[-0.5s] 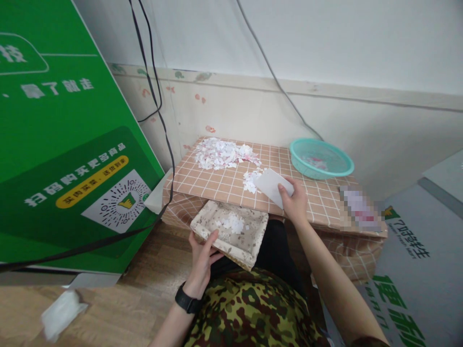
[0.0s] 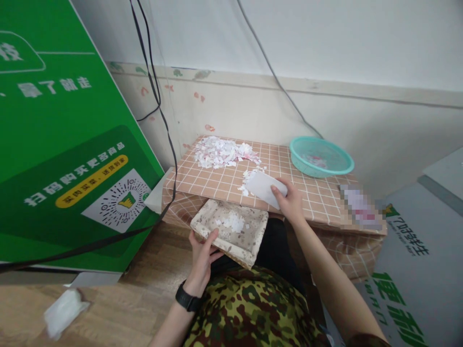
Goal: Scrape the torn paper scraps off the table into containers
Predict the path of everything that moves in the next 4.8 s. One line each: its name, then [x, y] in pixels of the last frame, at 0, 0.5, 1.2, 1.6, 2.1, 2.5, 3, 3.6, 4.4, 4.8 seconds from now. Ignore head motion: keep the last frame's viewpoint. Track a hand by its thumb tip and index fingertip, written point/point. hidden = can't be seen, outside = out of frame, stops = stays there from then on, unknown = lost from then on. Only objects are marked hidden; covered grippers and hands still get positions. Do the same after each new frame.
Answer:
white plastic scraper card: [265, 189] [262, 187] [246, 192] [266, 179] [259, 185] [264, 180] [257, 182] [250, 188] [280, 182] [265, 179]
small cluster of torn paper scraps: [248, 180] [245, 185] [251, 176] [249, 180] [243, 185] [246, 181] [241, 186] [252, 174] [254, 176] [248, 178]
right hand: [274, 187]/[276, 180] [268, 185]/[270, 178] [252, 189]/[252, 181] [272, 177]/[274, 170] [267, 182]/[268, 175] [271, 179]/[272, 171] [264, 180]/[266, 172] [256, 183]/[257, 177] [286, 178]/[289, 172] [271, 176]/[272, 170]

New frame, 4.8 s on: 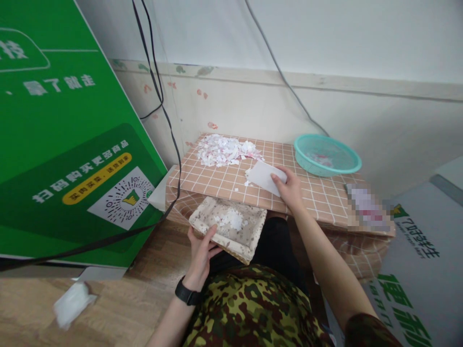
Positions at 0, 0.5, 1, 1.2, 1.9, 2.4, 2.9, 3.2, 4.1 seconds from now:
white plastic scraper card: [267, 177] [263, 175] [256, 175] [252, 180] [291, 181] [281, 175] [287, 168] [280, 164] [277, 186]
small cluster of torn paper scraps: [250, 176] [246, 178] [242, 184] [240, 188] [255, 173] [253, 173] [253, 174] [253, 174] [252, 177]
right hand: [274, 175]/[275, 168] [269, 173]/[271, 166] [261, 172]/[263, 165] [257, 175]/[258, 168] [297, 178]/[301, 172] [287, 171]/[290, 166] [292, 166]/[295, 160] [286, 165]/[286, 161] [282, 184]/[284, 182]

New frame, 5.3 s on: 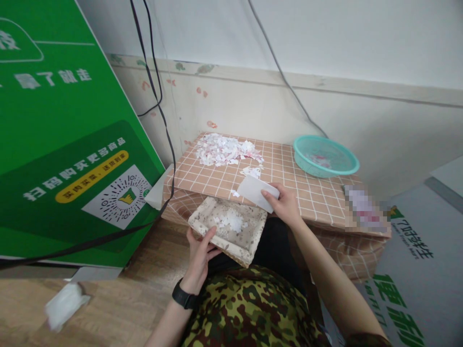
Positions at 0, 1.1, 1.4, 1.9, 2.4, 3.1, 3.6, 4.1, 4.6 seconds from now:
white plastic scraper card: [258, 193] [250, 186] [249, 185] [247, 190] [281, 183] [268, 182] [272, 182] [272, 187] [272, 189]
right hand: [265, 191]/[265, 187] [256, 184]/[255, 180] [254, 184]/[253, 180] [253, 187]/[254, 183] [285, 181]/[289, 178] [276, 178]/[279, 175] [277, 178]/[279, 174] [277, 184]/[280, 180] [278, 188]/[281, 183]

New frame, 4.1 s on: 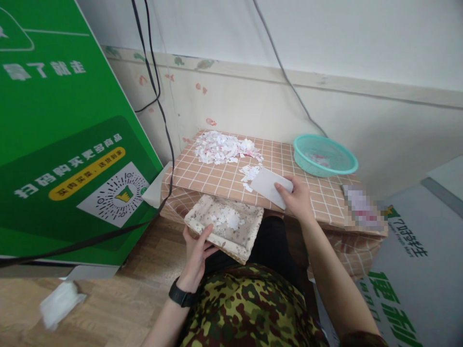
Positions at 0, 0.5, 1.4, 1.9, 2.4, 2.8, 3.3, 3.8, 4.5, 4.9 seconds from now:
white plastic scraper card: [272, 186] [272, 187] [264, 180] [256, 177] [252, 182] [242, 198] [264, 193] [279, 170] [268, 174] [256, 184]
small cluster of torn paper scraps: [249, 175] [249, 175] [246, 176] [244, 182] [251, 172] [251, 172] [251, 172] [251, 172] [247, 176] [240, 182]
right hand: [277, 183]/[280, 179] [278, 187]/[281, 182] [268, 183]/[269, 177] [262, 179]/[262, 173] [258, 183]/[257, 177] [249, 204]/[245, 197] [274, 205]/[263, 196] [282, 174]/[284, 171] [271, 178]/[270, 176] [261, 184]/[258, 184]

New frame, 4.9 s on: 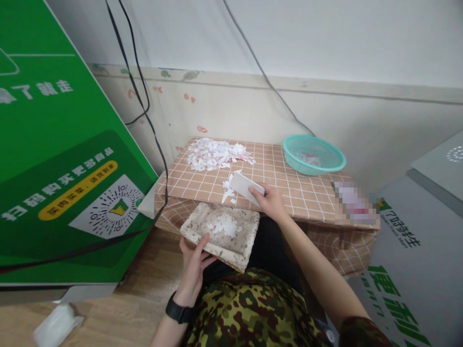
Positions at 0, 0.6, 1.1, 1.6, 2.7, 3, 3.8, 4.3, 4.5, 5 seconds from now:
white plastic scraper card: [247, 188] [245, 182] [249, 177] [249, 186] [249, 190] [244, 190] [248, 194] [237, 186] stops
small cluster of torn paper scraps: [231, 187] [229, 192] [229, 192] [228, 193] [230, 185] [231, 182] [234, 178] stops
right hand: [252, 188]/[249, 187] [250, 181]/[249, 183] [255, 178]/[254, 184] [256, 181]/[255, 186] [255, 183]/[255, 187] [251, 189]/[251, 191] [253, 193]/[255, 199] [241, 188]/[243, 195] stops

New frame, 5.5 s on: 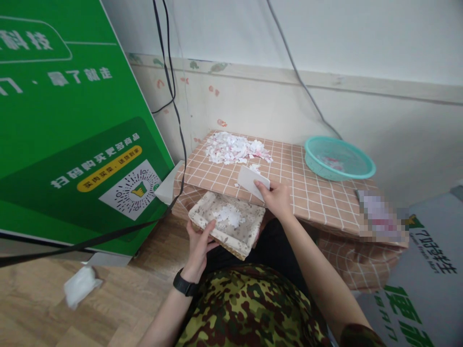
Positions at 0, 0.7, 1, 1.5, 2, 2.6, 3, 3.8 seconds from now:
white plastic scraper card: [253, 182] [229, 199] [239, 192] [242, 192] [259, 197] [295, 181] [274, 165] [271, 181]
right hand: [257, 181]/[260, 194] [242, 211]/[231, 201] [245, 205]/[238, 195] [242, 205]/[239, 194] [262, 210]/[258, 199] [298, 186]/[296, 190] [278, 168]/[278, 179] [280, 178]/[278, 182]

